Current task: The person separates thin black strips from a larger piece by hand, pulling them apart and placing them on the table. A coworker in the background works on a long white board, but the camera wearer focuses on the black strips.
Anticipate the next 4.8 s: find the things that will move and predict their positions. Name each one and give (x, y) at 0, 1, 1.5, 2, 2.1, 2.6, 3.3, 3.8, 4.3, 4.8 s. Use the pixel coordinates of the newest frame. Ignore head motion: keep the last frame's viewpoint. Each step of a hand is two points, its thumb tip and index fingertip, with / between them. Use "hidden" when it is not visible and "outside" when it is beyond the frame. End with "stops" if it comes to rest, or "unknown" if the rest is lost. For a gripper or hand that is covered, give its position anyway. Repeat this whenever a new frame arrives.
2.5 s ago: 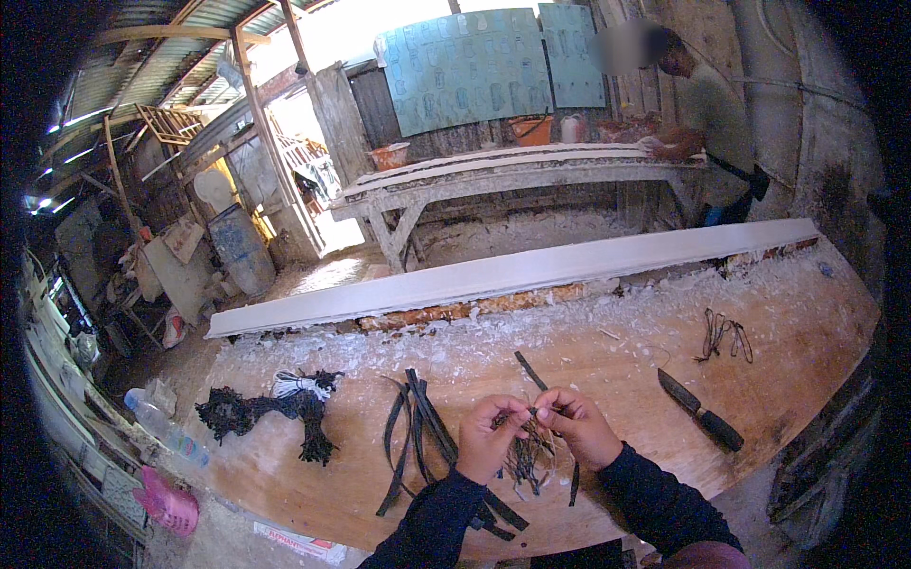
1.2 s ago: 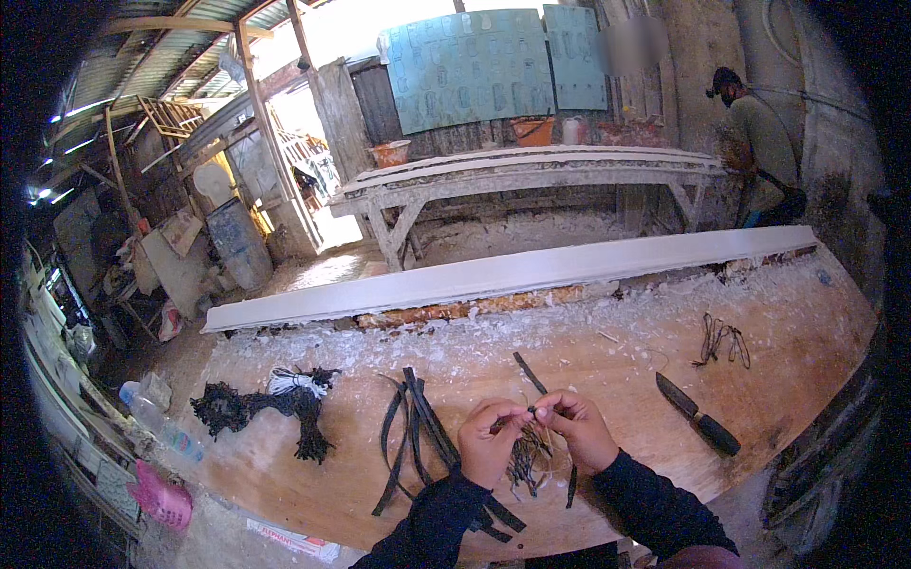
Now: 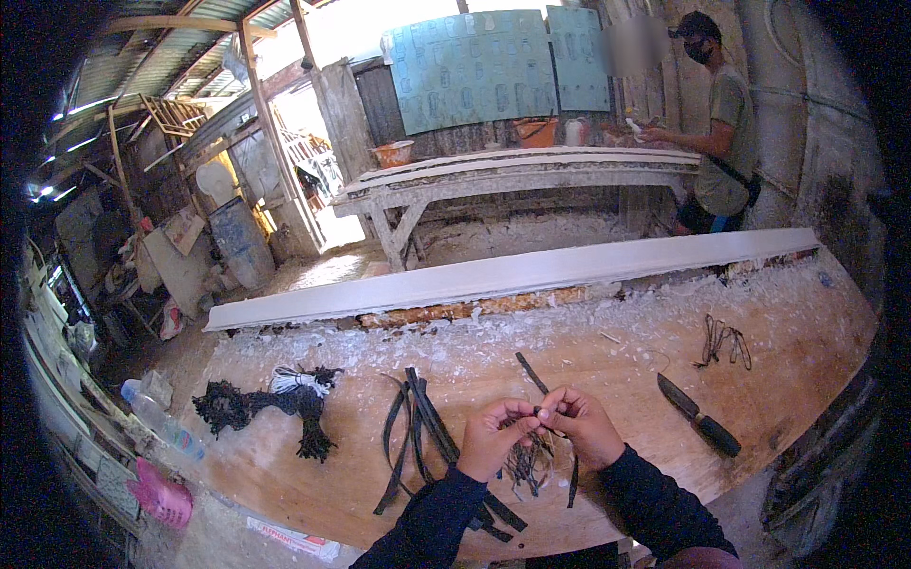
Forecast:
right hand: (544, 412)/(543, 411) (545, 420)/(541, 412) (539, 426)/(536, 419) (538, 426)/(537, 421) (538, 425)/(536, 420) (537, 426)/(538, 421) (540, 433)/(541, 426) (535, 426)/(535, 421) (540, 419)/(547, 402) (531, 423)/(535, 428)

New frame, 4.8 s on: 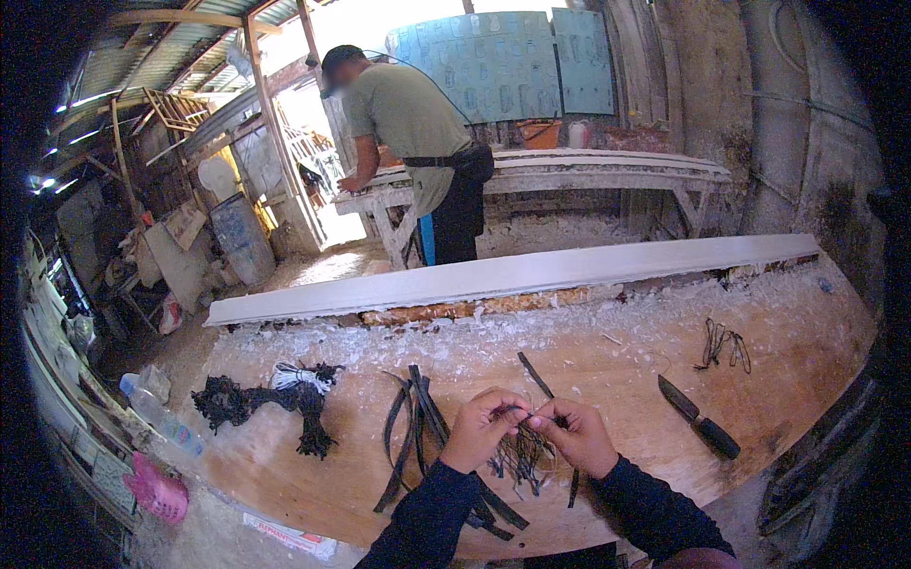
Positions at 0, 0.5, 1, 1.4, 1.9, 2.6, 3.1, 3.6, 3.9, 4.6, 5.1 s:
short black rubber strip with threads: (528, 414) (523, 419) (560, 393) (562, 395) (528, 396) (522, 395) (539, 408) (517, 393) (499, 410) (543, 418) (512, 392)
left hand: (523, 411)/(524, 407) (515, 408)/(516, 403) (560, 445)/(548, 391) (534, 427)/(536, 388) (503, 399)/(504, 386) (498, 394)/(493, 395) (530, 423)/(525, 427) (494, 395)/(486, 391) (483, 391)/(479, 387) (535, 437)/(530, 430) (489, 392)/(483, 393)
right hand: (534, 422)/(537, 427) (532, 428)/(530, 429) (553, 404)/(554, 400) (560, 396)/(559, 399) (562, 393)/(564, 397) (557, 413)/(547, 395) (559, 401)/(559, 388) (553, 407)/(552, 399) (541, 438)/(520, 439) (558, 398)/(565, 394) (550, 409)/(548, 405)

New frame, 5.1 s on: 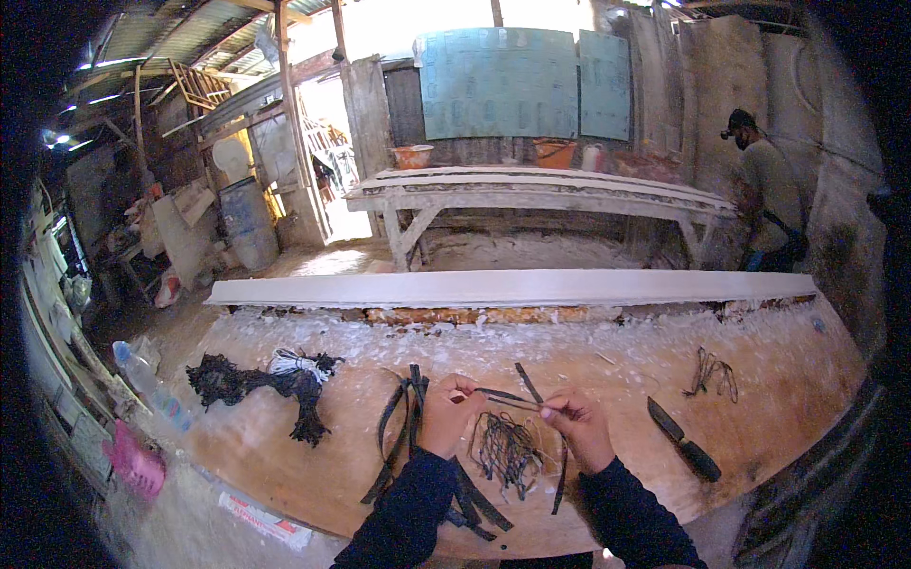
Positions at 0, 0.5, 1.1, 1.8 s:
short black rubber strip with threads: (508, 398) (514, 408) (540, 405) (509, 401)
left hand: (486, 396)/(480, 397) (494, 406)/(494, 398) (528, 421)/(518, 425) (498, 404)/(496, 410)
right hand: (543, 417)/(542, 414) (529, 444)/(531, 441) (561, 393)/(560, 389) (531, 425)/(533, 426)

